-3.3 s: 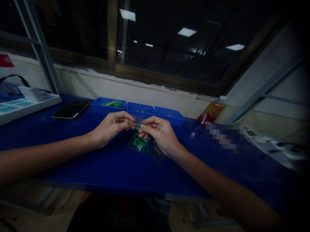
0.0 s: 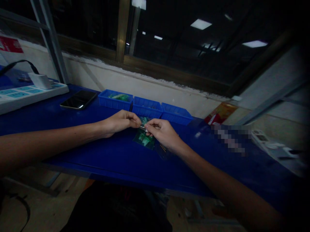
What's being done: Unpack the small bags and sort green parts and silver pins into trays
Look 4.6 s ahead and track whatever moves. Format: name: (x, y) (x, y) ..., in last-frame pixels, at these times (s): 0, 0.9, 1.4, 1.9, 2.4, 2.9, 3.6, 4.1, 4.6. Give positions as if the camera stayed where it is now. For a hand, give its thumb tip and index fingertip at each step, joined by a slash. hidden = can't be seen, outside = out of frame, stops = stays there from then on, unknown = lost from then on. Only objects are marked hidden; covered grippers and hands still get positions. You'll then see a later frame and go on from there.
small clear bag of silver pins: (143, 128) (144, 124) (142, 128) (143, 127) (143, 134) (148, 127) (186, 105) hidden hidden
small bag of green parts: (144, 138) (144, 138) (144, 138) (144, 138) (144, 138) (144, 138) (144, 138) (140, 127) (144, 116)
left hand: (139, 127)/(141, 126) (144, 114)/(143, 126) (140, 129)/(136, 133) (141, 129)/(137, 133) (139, 138)/(139, 137) (144, 126)/(141, 130) (142, 141)/(143, 129) (138, 131)/(142, 119) (140, 122)/(136, 121)
right hand: (143, 125)/(145, 129) (150, 127)/(146, 129) (148, 130)/(144, 132) (146, 129)/(142, 130) (147, 136)/(146, 137) (147, 130)/(144, 122) (185, 107)/(185, 103) (154, 119)/(152, 118) (150, 116)/(147, 120)

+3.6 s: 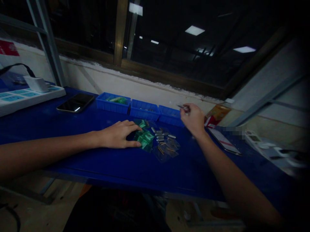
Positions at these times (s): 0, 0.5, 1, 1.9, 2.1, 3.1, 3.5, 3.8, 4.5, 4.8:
small bag of green parts: (145, 139) (139, 131) (142, 120) (144, 121) (148, 122) (145, 124) (140, 119) (145, 124) (119, 89) (106, 90)
left hand: (140, 144)/(141, 132) (137, 135)/(141, 122) (138, 125)/(135, 124) (138, 123)/(138, 121) (141, 133)/(143, 128) (143, 121)/(142, 126) (139, 121)/(138, 119) (140, 130)/(144, 126) (117, 92)/(115, 90) (107, 92)/(103, 88)
right hand: (181, 110)/(182, 106) (152, 122)/(150, 121) (148, 119)/(145, 123) (147, 125)/(141, 127) (147, 124)/(143, 127) (150, 126)/(143, 120) (145, 129)/(140, 123) (150, 119)/(147, 130) (146, 129)/(141, 120) (144, 132)/(140, 124)

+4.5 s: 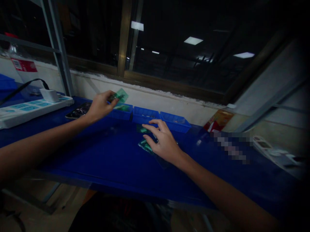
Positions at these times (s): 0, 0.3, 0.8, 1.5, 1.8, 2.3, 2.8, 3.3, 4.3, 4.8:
small bag of green parts: (121, 97) (109, 98) hidden hidden hidden hidden hidden hidden hidden hidden
small bag of green parts: (146, 146) (146, 146) (146, 146) (148, 145) (154, 133) (147, 130) (147, 127) stops
left hand: (119, 101)/(117, 99) (110, 100)/(107, 97) (121, 108)/(118, 105) (135, 140)/(137, 135) (134, 140)/(137, 135) (140, 119)/(141, 130) (141, 125)/(140, 125) (140, 133)/(142, 134) (136, 126)/(138, 125) (138, 128)/(141, 127)
right hand: (146, 135)/(141, 126) (144, 138)/(141, 130) (155, 129)/(154, 124) (149, 140)/(143, 129) (158, 126)/(153, 123) (157, 131)/(153, 133) (154, 137)/(149, 141) (149, 126)/(150, 133) (143, 137)/(146, 137) (146, 132)/(143, 134)

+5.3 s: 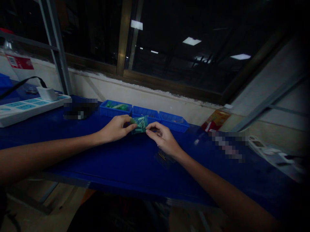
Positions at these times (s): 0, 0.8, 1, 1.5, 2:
left hand: (137, 125)/(134, 130) (139, 118)/(139, 130) (140, 125)/(137, 128) (139, 134)/(142, 133) (140, 123)/(138, 132)
right hand: (146, 131)/(145, 130) (151, 130)/(147, 130) (146, 135)/(142, 131) (147, 128)/(147, 133) (147, 134)/(139, 128)

